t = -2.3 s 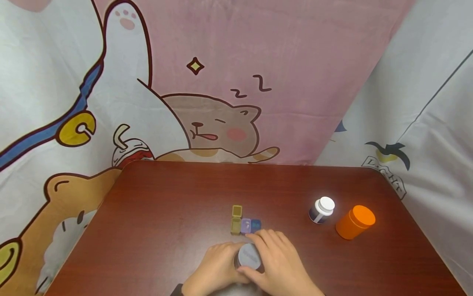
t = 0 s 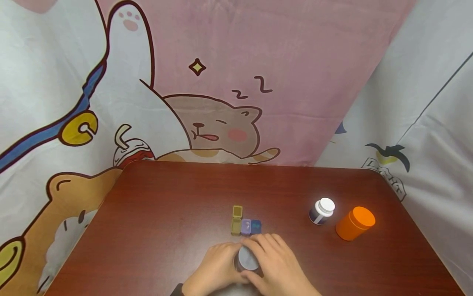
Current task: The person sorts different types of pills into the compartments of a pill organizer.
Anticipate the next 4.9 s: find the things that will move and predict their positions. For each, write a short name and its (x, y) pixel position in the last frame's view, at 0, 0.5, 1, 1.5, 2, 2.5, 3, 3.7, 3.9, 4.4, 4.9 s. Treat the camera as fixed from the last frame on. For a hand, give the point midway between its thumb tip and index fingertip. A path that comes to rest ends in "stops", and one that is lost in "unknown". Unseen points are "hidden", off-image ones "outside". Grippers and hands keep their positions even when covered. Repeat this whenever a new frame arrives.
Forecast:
gray pill bottle: (245, 264) (245, 264) (244, 266) (245, 266) (248, 261) (248, 260) (248, 261) (249, 262) (249, 262) (249, 261) (249, 250)
gray bottle cap with orange inside: (249, 257) (249, 259) (248, 259) (250, 257) (277, 254) (305, 261) (323, 273) stops
left hand: (252, 268) (254, 269) (253, 276) (255, 269) (254, 273) (253, 271) (254, 272) (228, 244) (225, 232) (234, 225) (235, 226)
right hand: (241, 261) (242, 264) (241, 276) (245, 270) (269, 260) (303, 269) (324, 281) (287, 271) (265, 274) (246, 269) (248, 254)

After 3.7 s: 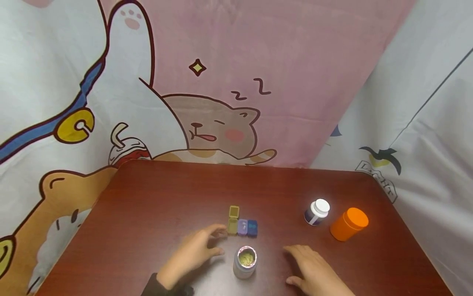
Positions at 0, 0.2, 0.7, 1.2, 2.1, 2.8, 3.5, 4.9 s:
gray pill bottle: (245, 262) (245, 262) (246, 261) (246, 250) (249, 219) stops
left hand: (225, 244) (222, 232) (231, 225) stops
right hand: (284, 271) (262, 273) (243, 268) (245, 254) (249, 222) (249, 222) (249, 220) (254, 223)

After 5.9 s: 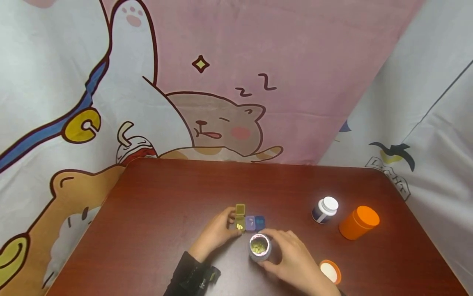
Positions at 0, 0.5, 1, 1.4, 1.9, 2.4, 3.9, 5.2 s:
gray pill bottle: (259, 247) (254, 256) stops
gray bottle cap with orange inside: (330, 272) (330, 272) (330, 272) (330, 272) (330, 272) (330, 272) (329, 273) (304, 245)
left hand: (238, 225) (238, 225) (238, 225) (238, 225) (230, 226) (225, 242) (256, 259) (257, 259)
right hand: (260, 252) (254, 260) (255, 259) (254, 256) (254, 257) (274, 262) (326, 279) (301, 250)

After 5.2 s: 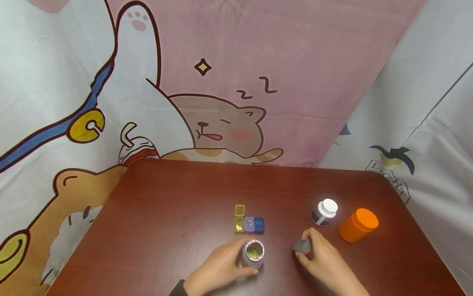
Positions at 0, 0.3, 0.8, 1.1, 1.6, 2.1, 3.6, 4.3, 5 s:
gray bottle cap with orange inside: (302, 246) (292, 244) (278, 239) (268, 244) (260, 249) (257, 250) stops
right hand: (300, 251) (289, 249) (278, 248) (268, 252) (259, 254) (253, 253) (251, 254) stops

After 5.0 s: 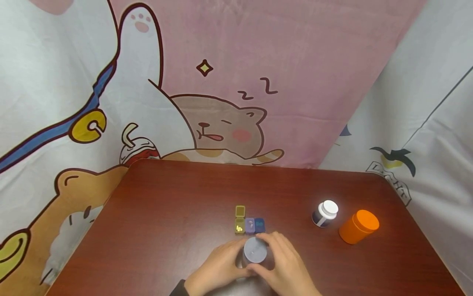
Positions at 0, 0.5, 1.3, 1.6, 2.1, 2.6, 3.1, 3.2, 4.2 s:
right hand: (250, 255) (255, 254) (254, 253) (253, 255) (252, 257) (259, 249) (249, 256) (247, 257) (261, 251)

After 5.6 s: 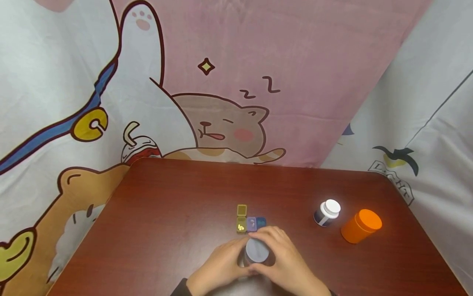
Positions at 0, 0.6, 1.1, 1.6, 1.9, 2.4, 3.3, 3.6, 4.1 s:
right hand: (247, 255) (253, 257) (262, 246) (254, 255) (248, 255) (244, 256) (261, 252) (260, 249) (251, 255)

